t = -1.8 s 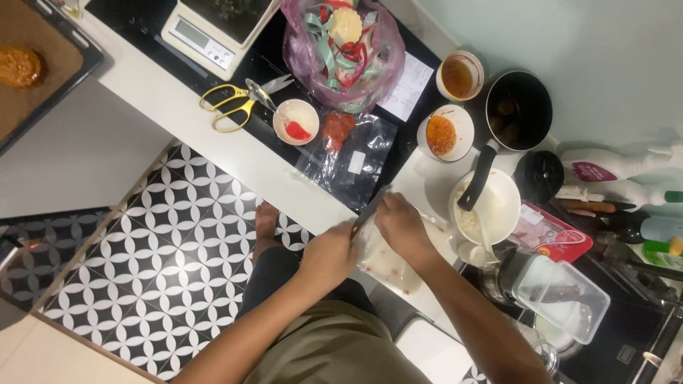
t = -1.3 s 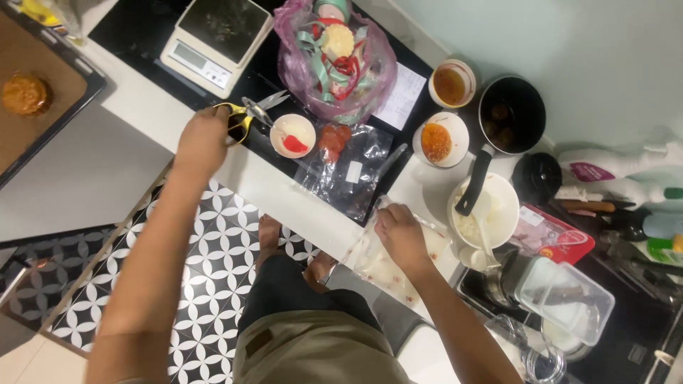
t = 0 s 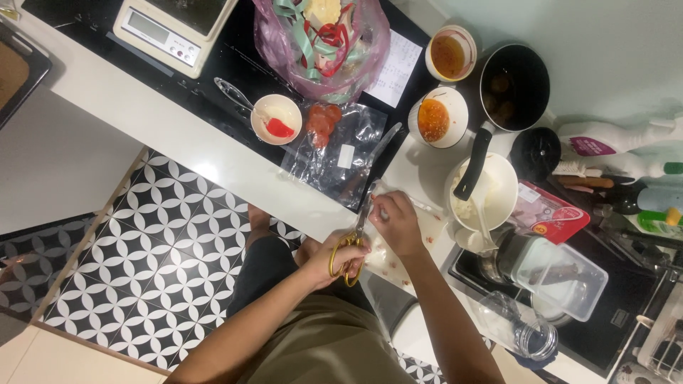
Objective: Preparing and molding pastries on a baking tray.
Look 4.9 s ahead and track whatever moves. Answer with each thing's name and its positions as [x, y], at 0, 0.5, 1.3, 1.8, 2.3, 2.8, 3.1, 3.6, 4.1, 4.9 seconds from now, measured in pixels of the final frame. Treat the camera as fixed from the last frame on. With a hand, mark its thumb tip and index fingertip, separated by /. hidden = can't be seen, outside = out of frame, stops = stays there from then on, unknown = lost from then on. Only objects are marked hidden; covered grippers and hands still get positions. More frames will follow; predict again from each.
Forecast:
small kitchen knife: [370, 161] [370, 161] [370, 161] [370, 161] [365, 140] [356, 133] [357, 197] [343, 198] hidden hidden
yellow-handled scissors: [355, 237] [351, 232] [352, 226] [325, 137] [306, 143] stops
plastic packet of white dough: [401, 240] [397, 239] [390, 234] [387, 223] [381, 215] [377, 216] [378, 219] [375, 219] [397, 223] [394, 227]
left hand: [366, 251]/[367, 250] [360, 244]/[360, 246] [361, 244]/[353, 248] [315, 154]/[317, 135] [340, 165]/[346, 149] [341, 148]/[337, 142] [317, 216]/[313, 195] [311, 207]/[309, 198] [311, 205]/[312, 194] [312, 214]/[314, 196]
right hand: [375, 210]/[374, 200] [374, 211]/[376, 203] [399, 191]/[398, 187] [361, 198]/[378, 173] [383, 168]/[387, 169] [374, 166]/[375, 168] [367, 178]/[366, 179] [364, 180]/[368, 180] [336, 217]/[344, 192] [311, 230]/[350, 192]

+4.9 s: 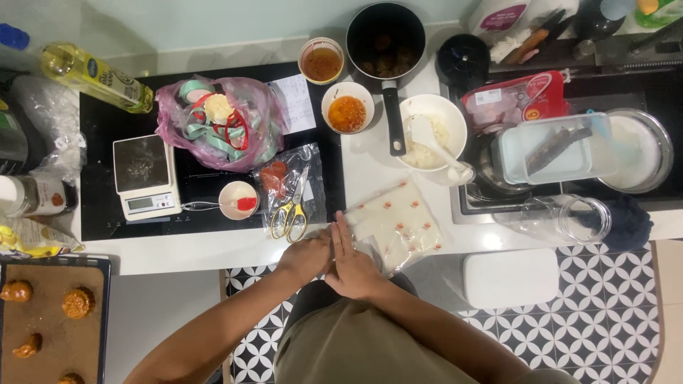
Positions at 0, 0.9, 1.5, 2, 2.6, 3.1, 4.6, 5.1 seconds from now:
small kitchen knife: hidden [353, 246] [398, 246] [399, 247] [395, 237] [393, 241] [386, 242] [364, 234]
plastic packet of white dough: [394, 226] [393, 231] [408, 224] [412, 225] [405, 217] [407, 218] [405, 219] [420, 225]
left hand: [325, 258]/[318, 243] [346, 288]/[339, 274] [418, 278]/[407, 274] [414, 273]/[406, 273] [412, 267]/[406, 266] [411, 268]/[404, 270] [405, 277]/[393, 270] [385, 307]/[373, 306]
right hand: [328, 274]/[338, 224] [386, 233]/[400, 230] [392, 243]/[417, 230] [401, 257]/[414, 231] [395, 248]/[403, 225] [391, 250]/[411, 224] [391, 245]/[410, 227] [400, 241]/[376, 236]

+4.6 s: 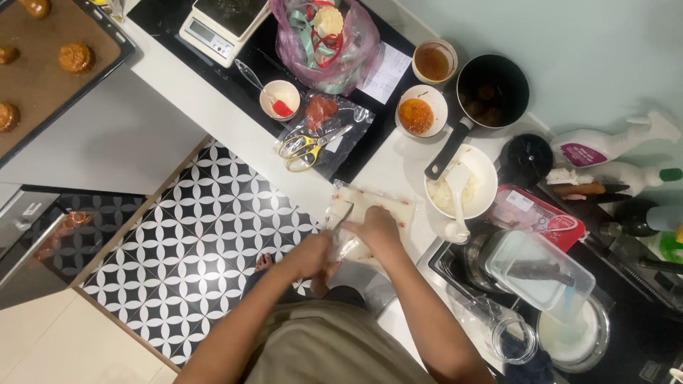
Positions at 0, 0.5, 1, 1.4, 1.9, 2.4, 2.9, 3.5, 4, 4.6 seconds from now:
small kitchen knife: [339, 223] [328, 203] [316, 182] [305, 168] [287, 147] stops
plastic packet of white dough: [369, 224] [376, 235] [343, 249] stops
small piece of white dough: [337, 210] [348, 206] [362, 200] [319, 165] [207, 48] [200, 38] [164, 26] outside outside outside
left hand: [330, 261]/[326, 249] [295, 264]/[287, 256] [313, 200]/[314, 183] [279, 194]/[279, 182] [182, 104]/[187, 74] [167, 98]/[178, 67] [90, 49]/[81, 17] outside [111, 1]/outside outside
right hand: [341, 230]/[367, 230] [350, 229]/[336, 210] [364, 209]/[358, 186] [316, 163]/[312, 149] [189, 40]/[199, 30] [191, 35]/[197, 24] [149, 24]/[161, 9] [134, 16]/outside [115, 1]/outside outside

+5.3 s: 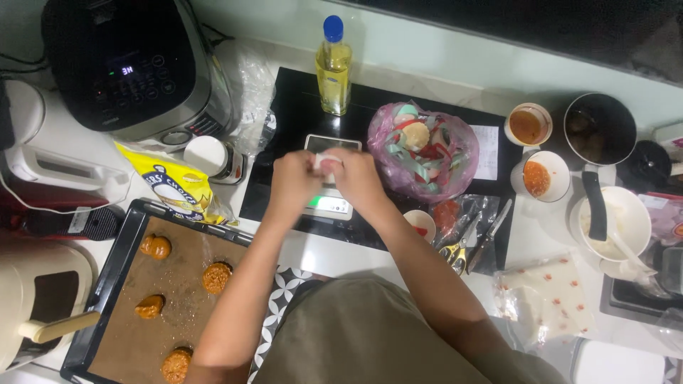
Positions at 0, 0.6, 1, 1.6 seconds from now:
left hand: [323, 170]/[319, 165] [295, 159]/[286, 158] [270, 204]/[270, 206] [300, 263]/[299, 261]
right hand: [334, 160]/[326, 148] [395, 158]/[396, 148] [380, 160]/[378, 152] [314, 189]/[323, 174]

